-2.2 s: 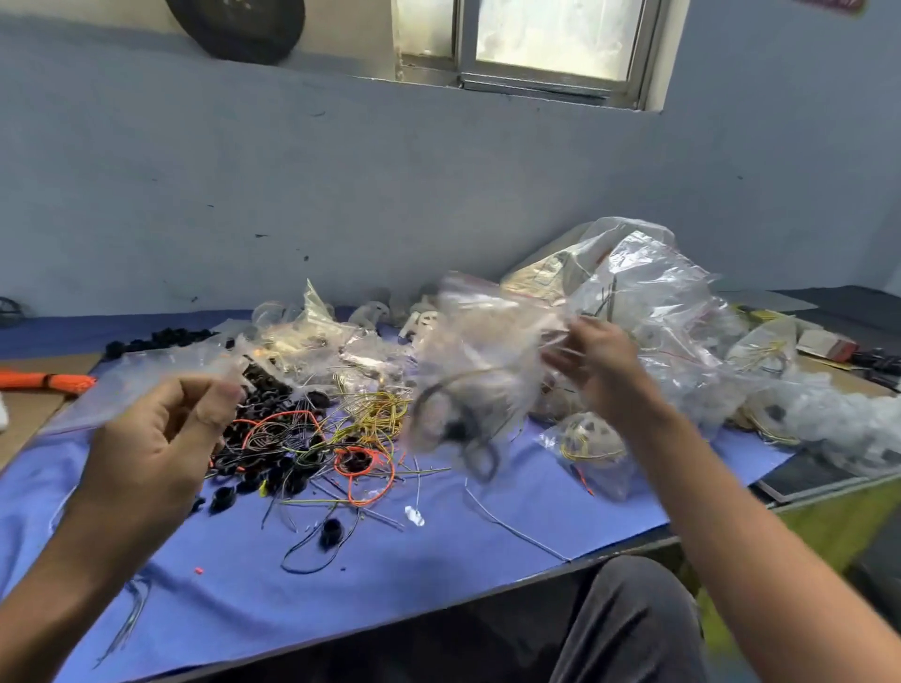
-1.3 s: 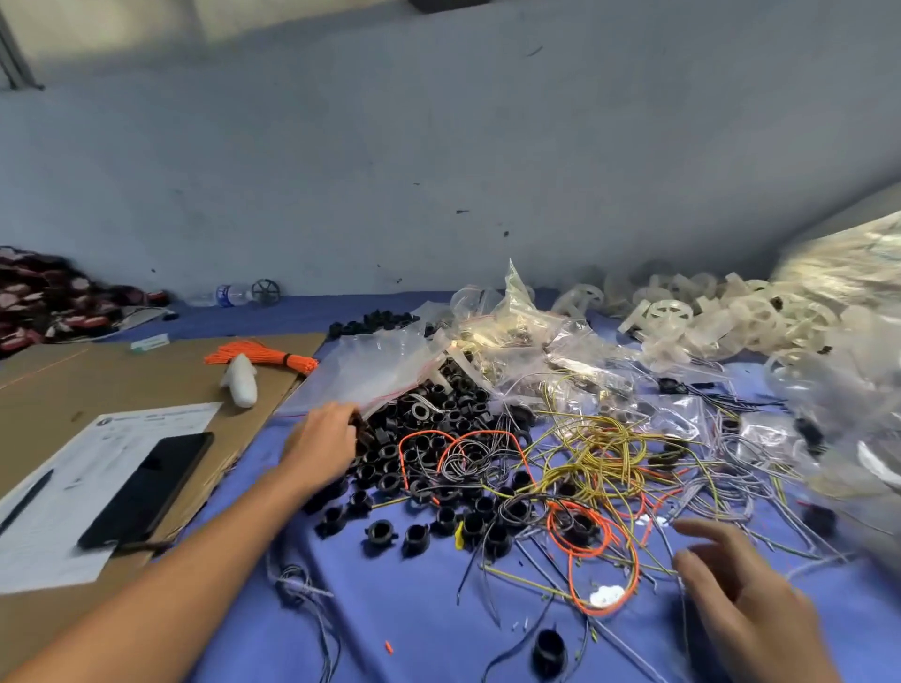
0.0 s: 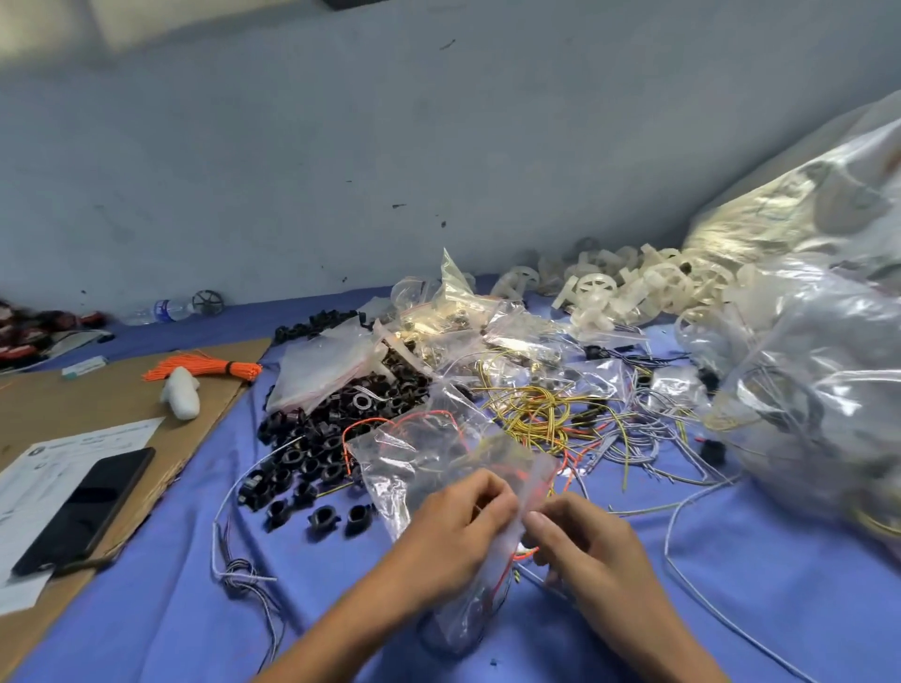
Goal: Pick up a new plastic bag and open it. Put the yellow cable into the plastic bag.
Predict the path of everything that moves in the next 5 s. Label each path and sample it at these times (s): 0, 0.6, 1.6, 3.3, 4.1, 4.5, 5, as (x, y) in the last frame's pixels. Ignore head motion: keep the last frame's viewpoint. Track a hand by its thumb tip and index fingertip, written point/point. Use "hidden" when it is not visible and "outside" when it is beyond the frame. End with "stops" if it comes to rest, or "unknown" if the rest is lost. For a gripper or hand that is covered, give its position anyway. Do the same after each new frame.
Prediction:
clear zip bag with red seal: (443, 493) (479, 492) (467, 457) (401, 462) (340, 453) (337, 442) (333, 444)
coiled yellow cable: hidden hidden hidden hidden (496, 419) (517, 359) (473, 454)
left hand: (518, 497)/(513, 514) (459, 446)/(455, 462) (411, 454)/(441, 415) (395, 511)/(416, 490) (337, 490)/(359, 455) (346, 479)/(345, 437) (338, 480)/(349, 431)
right hand: (523, 516)/(520, 528) (529, 524)/(544, 551) (547, 515)/(572, 546) (471, 617)/(422, 606) (499, 432)/(506, 424) (530, 342)/(535, 339) (487, 455)/(484, 442)

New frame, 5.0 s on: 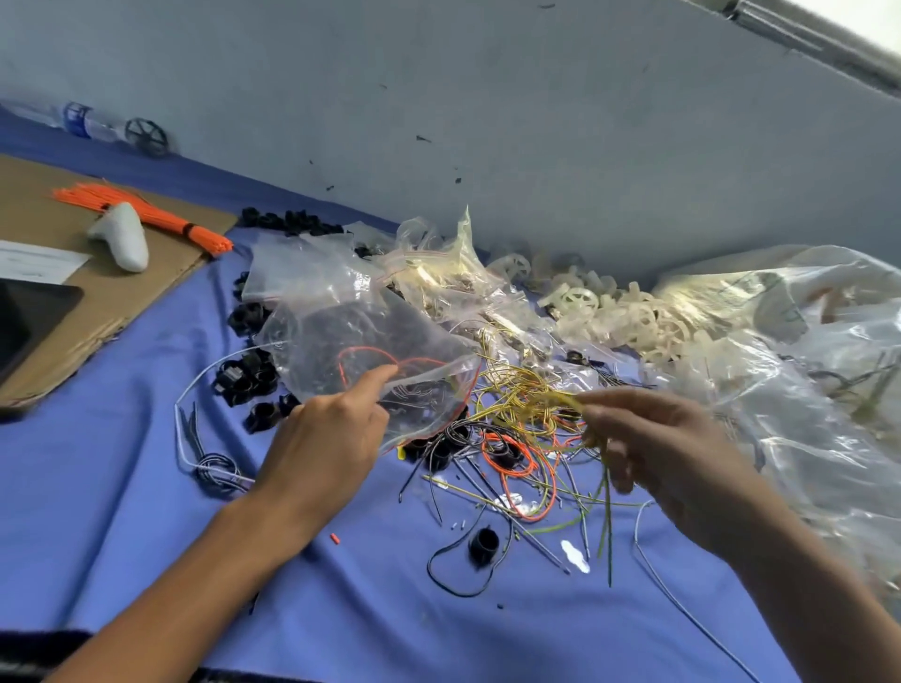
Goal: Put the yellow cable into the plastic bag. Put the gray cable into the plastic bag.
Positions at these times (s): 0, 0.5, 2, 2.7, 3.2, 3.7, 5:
clear zip bag with red seal: (373, 363) (360, 376) (338, 369) (342, 368) (337, 369) (337, 372) (336, 363)
coiled yellow cable: (560, 420) (416, 393) (361, 383) (369, 382) (368, 381) (368, 388) (330, 348)
coiled black cable: hidden hidden (438, 386) (474, 326) (494, 328) (483, 304) (373, 372)
left hand: (374, 402)/(397, 357) (420, 435)/(456, 386) (321, 366)/(337, 338) (334, 376)/(352, 343) (337, 374)/(353, 340) (341, 378)/(357, 341) (379, 395)/(396, 349)
right hand: (588, 425)/(567, 412) (422, 413)/(403, 396) (449, 382)/(417, 374) (491, 334)/(486, 350) (508, 324)/(497, 282) (515, 275)/(511, 277) (380, 405)/(372, 421)

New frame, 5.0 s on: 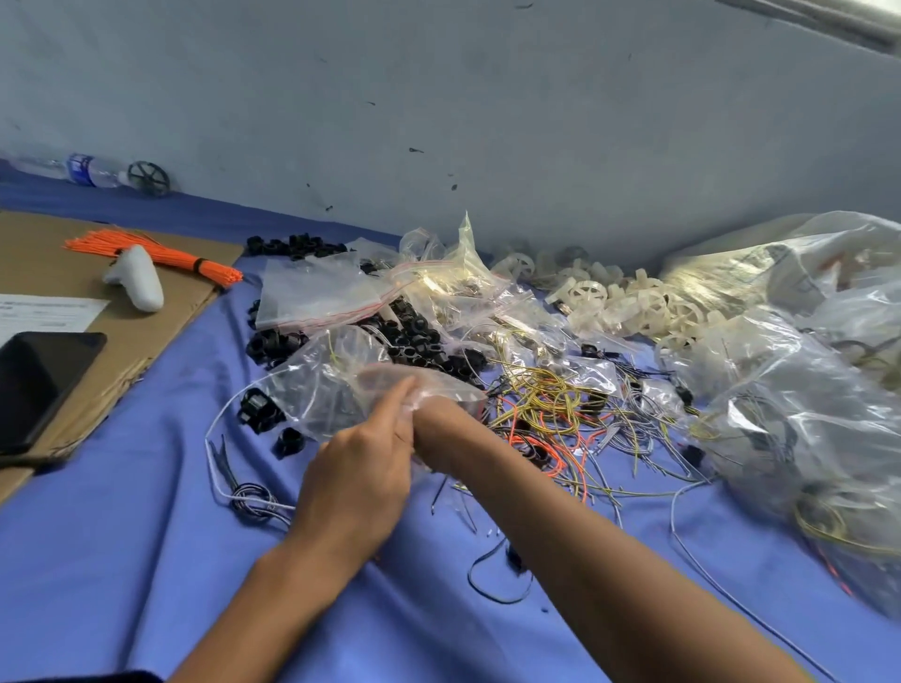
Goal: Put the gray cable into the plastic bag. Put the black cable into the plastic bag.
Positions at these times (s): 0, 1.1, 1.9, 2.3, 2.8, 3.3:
clear zip bag with red seal: (359, 383) (376, 393) (380, 395) (377, 394) stops
coiled yellow cable: (352, 369) (376, 385) (393, 396) (389, 391) (389, 386) (379, 390)
black plastic ring fitting: (515, 559) (508, 469) hidden hidden hidden hidden
coiled gray cable: hidden hidden (656, 426) (646, 414) stops
right hand: (405, 418)/(399, 436) (495, 469)/(496, 469) (666, 413)/(650, 405) (653, 424)/(648, 407) (644, 416)/(658, 426) (646, 394)/(619, 410)

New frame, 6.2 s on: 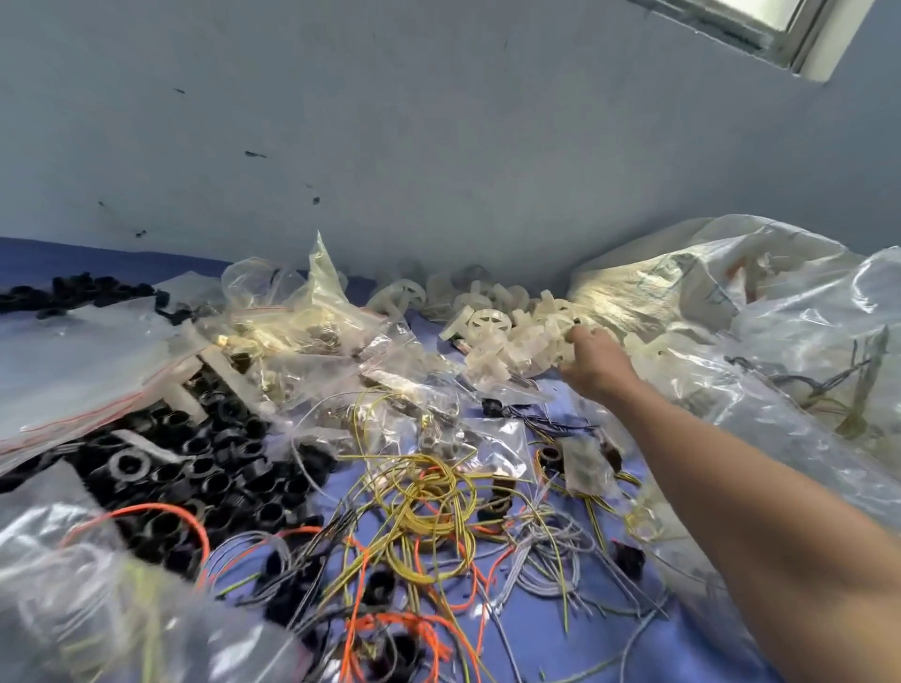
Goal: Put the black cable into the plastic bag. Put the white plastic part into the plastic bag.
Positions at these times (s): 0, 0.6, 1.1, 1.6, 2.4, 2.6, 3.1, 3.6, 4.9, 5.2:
white plastic wheel part: hidden hidden outside (208, 641) outside outside outside outside outside outside

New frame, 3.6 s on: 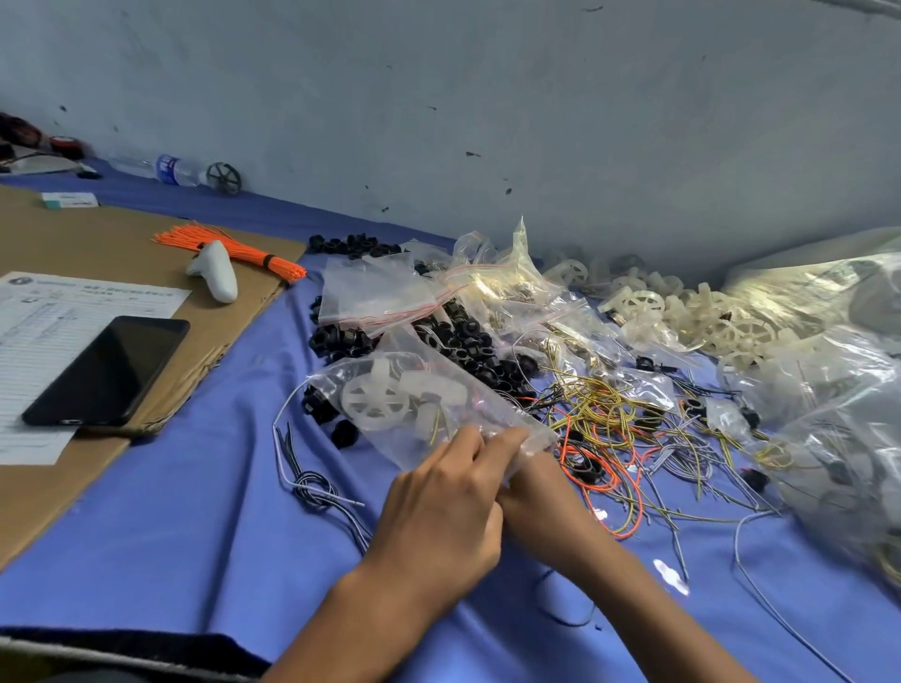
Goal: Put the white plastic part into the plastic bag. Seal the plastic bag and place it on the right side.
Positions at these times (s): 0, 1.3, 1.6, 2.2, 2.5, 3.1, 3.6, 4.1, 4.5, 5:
clear zip bag with red seal: (415, 401) (425, 402) (434, 401) (446, 402) (430, 396) (419, 398) (433, 411) (402, 397) (418, 383) (439, 411)
coiled yellow cable: (436, 420) hidden (447, 419) (446, 408) (438, 402) (425, 398) hidden hidden hidden hidden
coiled gray cable: hidden hidden hidden (427, 364) (410, 356) (399, 359) hidden hidden hidden hidden
small clear packet of metal hardware: hidden hidden hidden hidden (512, 304) (543, 284) (647, 509) (482, 438) (422, 392) (445, 404)
left hand: (481, 510)/(526, 431) (501, 456)/(521, 427) (513, 464)/(527, 434) (515, 453)/(526, 431) (514, 450)/(531, 436) (505, 453)/(521, 430) (484, 423)/(495, 393) (492, 445)/(508, 408) (481, 432)/(500, 387) (486, 540)/(499, 440)

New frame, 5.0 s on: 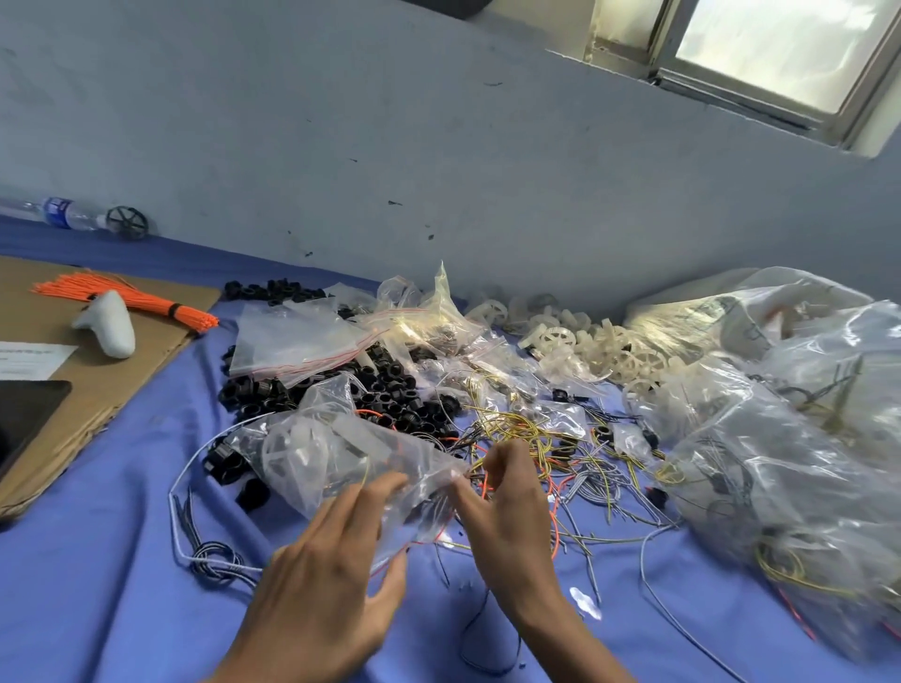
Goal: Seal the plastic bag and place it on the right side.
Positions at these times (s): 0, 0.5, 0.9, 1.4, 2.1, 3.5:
clear zip bag with red seal: (352, 462) (372, 411) (435, 425) (456, 477) (448, 494) (452, 493)
coiled yellow cable: hidden hidden (475, 457) (466, 527) (471, 547) (465, 548)
coiled black cable: hidden hidden (458, 521) (440, 572) (434, 588) (426, 591)
black plastic ring fitting: hidden hidden (520, 500) (494, 578) (489, 584) (485, 592)
white plastic wheel part: (303, 451) (356, 430) (442, 479) (458, 512) (461, 524) (458, 529)
small clear packet of metal hardware: (358, 454) (385, 468) (412, 482) (405, 516) (407, 528) (401, 531)
left hand: (403, 592)/(411, 486) (340, 412)/(337, 389) (307, 329)/(295, 296) (380, 382)/(386, 385) (406, 377)/(400, 375) (389, 388)/(391, 379)
right hand: (452, 475)/(476, 471) (452, 371)/(424, 352) (508, 300)/(485, 281) (572, 328)/(563, 325) (397, 384)/(402, 373) (524, 409)/(529, 408)

